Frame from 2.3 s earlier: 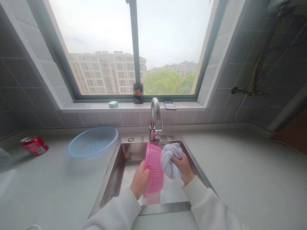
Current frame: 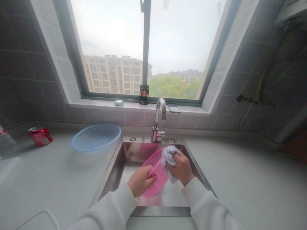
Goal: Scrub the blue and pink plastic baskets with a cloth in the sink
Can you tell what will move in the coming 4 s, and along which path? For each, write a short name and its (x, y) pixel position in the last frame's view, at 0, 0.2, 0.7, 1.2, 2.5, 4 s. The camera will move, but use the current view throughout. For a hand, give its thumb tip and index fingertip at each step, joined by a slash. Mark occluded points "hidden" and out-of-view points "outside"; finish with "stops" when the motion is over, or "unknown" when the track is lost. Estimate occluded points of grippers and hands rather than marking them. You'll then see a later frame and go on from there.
pink plastic basket: (156, 171) (151, 165) (149, 168) (152, 169) (151, 165) (159, 176)
white striped cloth: (169, 160) (158, 173) (160, 171) (167, 163) (159, 175) (184, 156)
left hand: (156, 177)/(153, 180) (156, 176)/(156, 177) (152, 173)/(153, 177) (151, 173)/(148, 177) (155, 177)/(156, 176) (147, 182)/(138, 184)
right hand: (167, 163)/(165, 157) (159, 173)/(157, 168) (161, 171)/(158, 166) (165, 163)/(163, 158) (161, 173)/(159, 170) (179, 152)/(178, 149)

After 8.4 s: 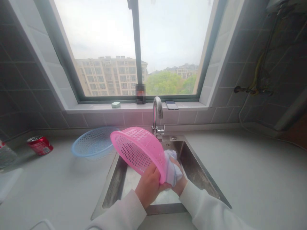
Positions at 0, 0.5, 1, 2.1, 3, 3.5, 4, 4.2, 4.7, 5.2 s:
pink plastic basket: (141, 152) (160, 160) (160, 168) (160, 167) (154, 162) (155, 165) (153, 164) (156, 168) stops
white striped cloth: (172, 167) (180, 159) (180, 157) (180, 156) (176, 159) (174, 160) (171, 162) (177, 157) stops
left hand: (170, 181)/(169, 166) (163, 186)/(170, 179) (163, 181)/(166, 175) (160, 184)/(167, 179) (155, 170)/(157, 163) (156, 171)/(158, 165) (154, 168)/(157, 162) (155, 172)/(158, 165) (157, 172)/(160, 167) (158, 174)/(160, 168)
right hand: (167, 156)/(162, 158) (177, 150)/(177, 150) (178, 150)/(178, 147) (177, 149)/(177, 146) unknown

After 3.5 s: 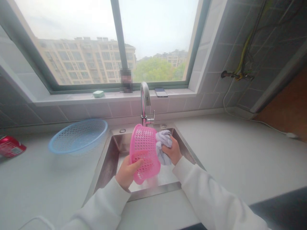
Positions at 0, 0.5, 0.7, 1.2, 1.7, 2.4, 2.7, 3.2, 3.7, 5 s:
white striped cloth: (164, 146) (161, 148) (167, 143) (166, 143) (167, 143) (166, 146) (169, 142) (167, 142) (168, 142) (160, 151)
left hand: (145, 159)/(148, 152) (144, 156)/(147, 150) (144, 159)/(148, 153) (147, 160)/(150, 154) (147, 162)/(150, 156) (148, 160)/(151, 155) (148, 165)/(152, 160) (148, 165)/(152, 160) (148, 166)/(152, 161) (141, 154)/(144, 149)
right hand: (162, 145)/(161, 141) (160, 147)/(160, 144) (164, 140)/(163, 136) (163, 140)/(163, 137) (164, 139)/(164, 136) (164, 142)/(163, 139) (166, 137)/(166, 135) (166, 139)/(165, 137) (166, 139)/(165, 136) (160, 148)/(159, 145)

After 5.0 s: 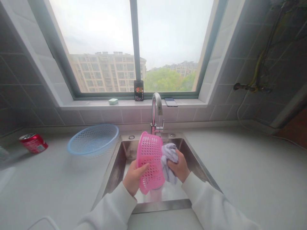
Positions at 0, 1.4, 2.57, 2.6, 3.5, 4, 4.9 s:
pink plastic basket: (151, 162) (147, 160) (159, 170) (159, 170) (152, 176) (152, 173) (163, 174)
white striped cloth: (169, 162) (172, 156) (180, 152) (180, 152) (178, 153) (178, 153) (164, 174)
left hand: (151, 163)/(154, 158) (140, 158)/(141, 150) (153, 185)/(159, 178) (153, 184)/(159, 176) (141, 161)/(137, 174) (142, 163)/(138, 175) (151, 160)/(147, 151)
right hand: (169, 158)/(168, 155) (171, 153)/(170, 151) (180, 145)/(179, 143) (180, 145)/(179, 143) (179, 146)/(178, 147) (178, 146)/(178, 145) (158, 175)/(154, 171)

